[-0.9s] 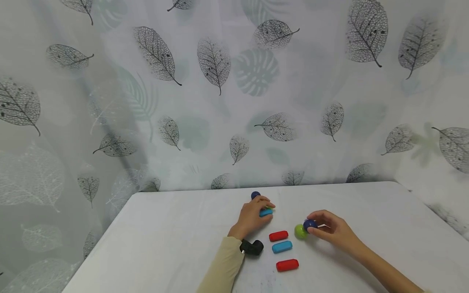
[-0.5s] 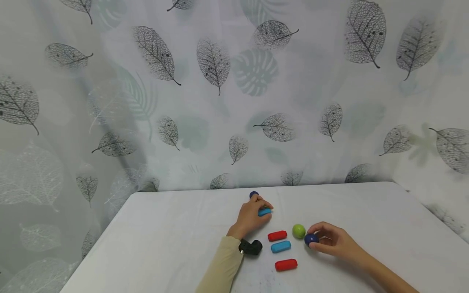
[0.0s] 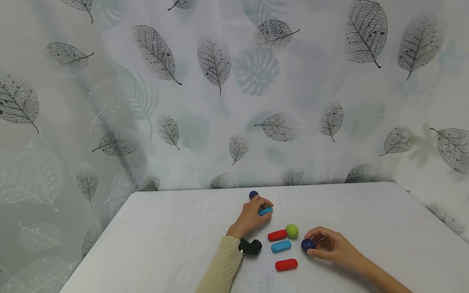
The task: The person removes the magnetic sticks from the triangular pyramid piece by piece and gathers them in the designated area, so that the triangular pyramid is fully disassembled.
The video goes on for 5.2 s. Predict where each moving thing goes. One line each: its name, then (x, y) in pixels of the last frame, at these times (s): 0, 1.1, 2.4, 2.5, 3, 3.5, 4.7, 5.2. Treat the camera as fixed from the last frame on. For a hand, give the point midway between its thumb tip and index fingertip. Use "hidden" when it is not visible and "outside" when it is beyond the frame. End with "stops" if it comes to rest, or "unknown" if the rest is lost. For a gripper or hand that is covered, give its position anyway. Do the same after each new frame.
white magnetic ball: hidden (271, 210) (282, 214) (285, 212) (288, 215) (289, 216) (292, 216) (309, 220)
light blue magnetic stick: (265, 211) (272, 200) (277, 203) (279, 203) (282, 204) (280, 206) (275, 213) (274, 211)
red magnetic stick: hidden (264, 204) (271, 209) (274, 209) (277, 212) (278, 214) hidden hidden
yellow-green magnetic stick: hidden (264, 194) (270, 199) (271, 199) (273, 199) (272, 200) (267, 199) (266, 199)
right hand: (309, 244) (310, 233) (292, 213) (291, 213) (290, 214) (290, 215) (294, 215) (311, 218)

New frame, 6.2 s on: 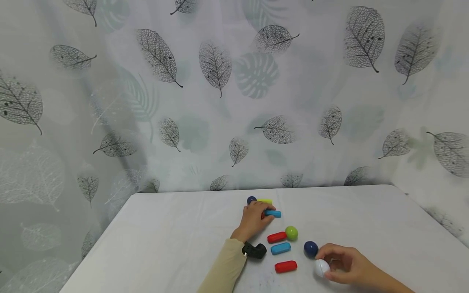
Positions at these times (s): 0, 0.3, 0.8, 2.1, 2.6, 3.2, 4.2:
dark blue magnetic ball: (251, 200) (251, 200) (253, 201) hidden hidden hidden (265, 203)
red magnetic stick: (263, 215) (263, 215) (264, 215) (268, 213) (275, 216) stops
yellow-green magnetic stick: (265, 201) (265, 201) (267, 201) (272, 202) (278, 203) stops
right hand: (324, 263) (320, 269) (320, 269) (313, 228) (299, 220) (288, 216) (287, 216)

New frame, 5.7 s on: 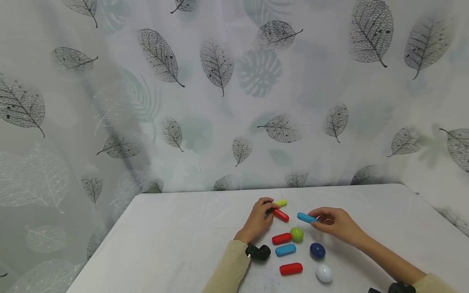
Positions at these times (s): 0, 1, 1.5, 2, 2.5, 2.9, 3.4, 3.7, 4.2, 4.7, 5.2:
dark blue magnetic ball: (269, 208) (269, 210) (269, 209) (269, 210) (270, 209) (272, 210) (276, 211) stops
light blue magnetic stick: (306, 218) (301, 253) (294, 282) (292, 288) stops
red magnetic stick: (281, 215) (281, 214) (281, 214) (282, 213) (283, 213) (286, 213) (289, 213) (293, 215) (294, 217) (294, 219) (300, 220)
yellow-green magnetic stick: (281, 203) (281, 203) (280, 204) (281, 204) (281, 203) (282, 203) (285, 205) (288, 207) (291, 209) stops
left hand: (278, 211) (278, 211) (278, 210) (278, 210) (279, 210) (280, 211) (285, 213) stops
right hand: (311, 221) (307, 254) (297, 281) (295, 289) (294, 278) (295, 249) (297, 225) (297, 218) (297, 219) (298, 220) (304, 221)

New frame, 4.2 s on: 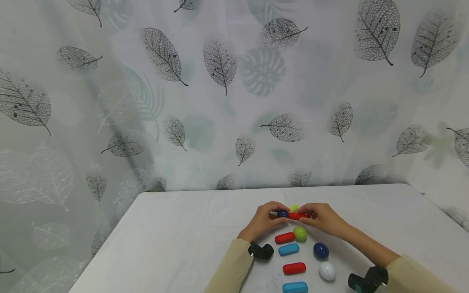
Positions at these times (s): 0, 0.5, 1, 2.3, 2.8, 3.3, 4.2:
red magnetic stick: (298, 216) (297, 219) (303, 220) (302, 280) hidden hidden hidden
right hand: (300, 219) (301, 219) (308, 221) (306, 278) outside outside (308, 231)

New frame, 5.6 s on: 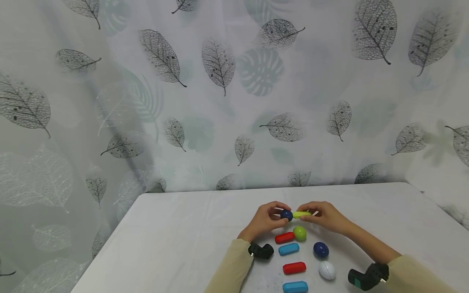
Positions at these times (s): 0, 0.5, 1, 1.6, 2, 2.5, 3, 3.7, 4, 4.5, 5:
dark blue magnetic ball: (287, 215) (285, 213) (282, 210) (271, 198) (271, 197) (273, 198) (280, 201) (296, 215) (300, 217) stops
yellow-green magnetic stick: (301, 214) (300, 214) (301, 214) (290, 215) (284, 223) (283, 226) stops
left hand: (291, 216) (292, 215) (289, 209) (277, 197) (275, 196) (277, 197) (282, 202) (286, 207) (285, 206) (285, 212) (286, 231)
right hand: (301, 215) (299, 216) (297, 216) (286, 217) (280, 226) (279, 220) (284, 202) (297, 216) (301, 219) (305, 213) (302, 232)

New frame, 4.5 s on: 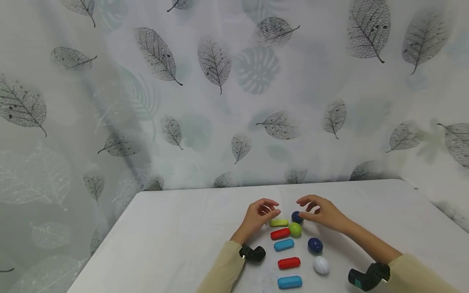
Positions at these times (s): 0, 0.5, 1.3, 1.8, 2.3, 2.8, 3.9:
green magnetic ball: (295, 230) (295, 230) (294, 231) (294, 233) (292, 232) (292, 232) (307, 227)
left hand: (280, 209) (281, 227) (284, 235) (281, 235) stops
right hand: (300, 210) (297, 228) (293, 234) (293, 235) (289, 238) (291, 233) (311, 224)

